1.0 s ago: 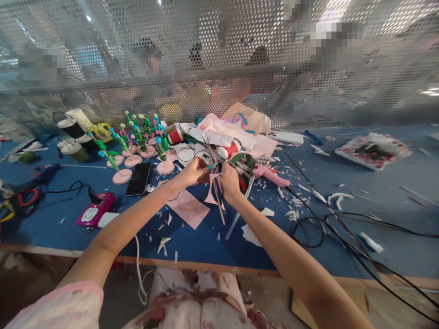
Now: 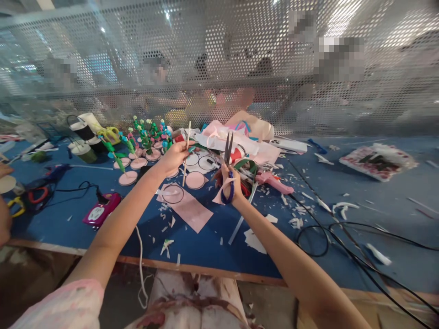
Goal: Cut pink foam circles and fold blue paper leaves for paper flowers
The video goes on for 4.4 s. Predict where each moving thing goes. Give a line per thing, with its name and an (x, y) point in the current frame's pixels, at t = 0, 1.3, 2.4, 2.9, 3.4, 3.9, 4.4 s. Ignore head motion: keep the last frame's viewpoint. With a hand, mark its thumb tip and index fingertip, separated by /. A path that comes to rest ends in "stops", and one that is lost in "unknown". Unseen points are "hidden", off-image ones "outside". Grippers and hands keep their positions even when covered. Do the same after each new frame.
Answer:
wooden stick with teal paper: (187, 151) (206, 164) (207, 157) (207, 158) (206, 158) (210, 168) (207, 163)
left hand: (193, 152)/(199, 144) (199, 158)/(199, 156) (195, 159)/(204, 156) (195, 161)/(206, 159) (196, 159)/(203, 158) (196, 165)/(206, 164) (193, 163)/(206, 161)

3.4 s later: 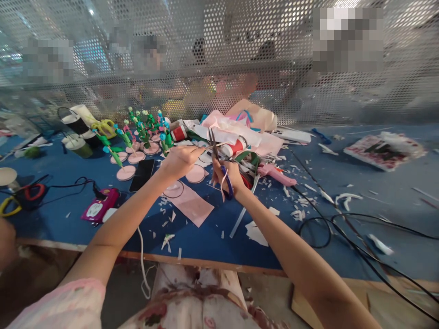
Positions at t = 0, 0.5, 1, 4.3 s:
wooden stick with teal paper: (206, 151) (211, 161) (207, 156) (207, 152)

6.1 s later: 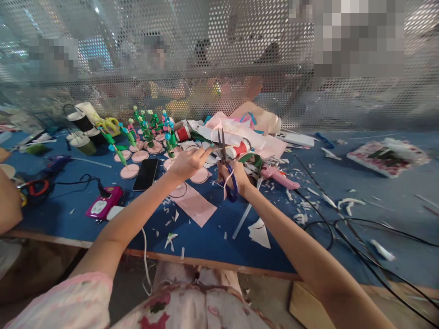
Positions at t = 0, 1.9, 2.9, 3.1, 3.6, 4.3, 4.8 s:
blue-handled scissors: hidden (231, 162) (237, 161) (238, 161) (228, 154) (226, 156) (229, 153)
pink foam offcut with round hole: hidden (231, 190) (245, 188) (248, 188) (235, 196) stops
wooden stick with teal paper: (206, 154) (203, 154) (194, 155) (194, 154) (198, 156) (193, 164) (198, 154)

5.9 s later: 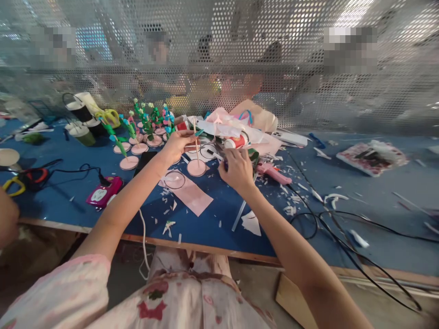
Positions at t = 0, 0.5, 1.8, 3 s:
blue-handled scissors: (222, 154) (224, 158) (232, 165) (232, 165)
wooden stick with teal paper: (196, 143) (195, 146) (212, 157) (211, 174)
left hand: (197, 137)/(196, 135) (199, 145)/(198, 142) (205, 158)/(201, 153) (193, 171)/(191, 163)
right hand: (222, 162)/(222, 154) (224, 160)/(227, 163) (212, 170)/(214, 178) unknown

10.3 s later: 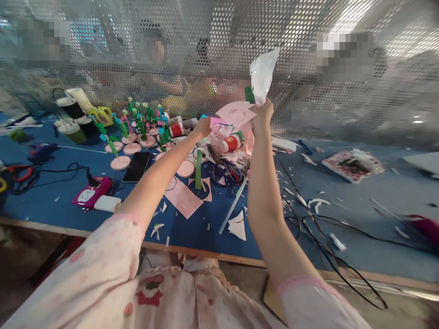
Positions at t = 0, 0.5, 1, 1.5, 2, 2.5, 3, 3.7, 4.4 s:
bunch of pink and white sheets: (250, 105) (248, 111) (245, 118) (247, 128) stops
long blue paper strip: hidden (198, 132) (201, 116) (202, 108) (213, 123) (216, 122) (216, 124) (218, 126) (224, 133)
left hand: (211, 128)/(211, 123) (216, 121)/(214, 117) (196, 99)/(198, 98) (198, 106)/(212, 97) (182, 141)/(198, 137) (171, 141)/(181, 137) (174, 143)/(184, 136) (179, 145)/(191, 145) (186, 147)/(199, 138)

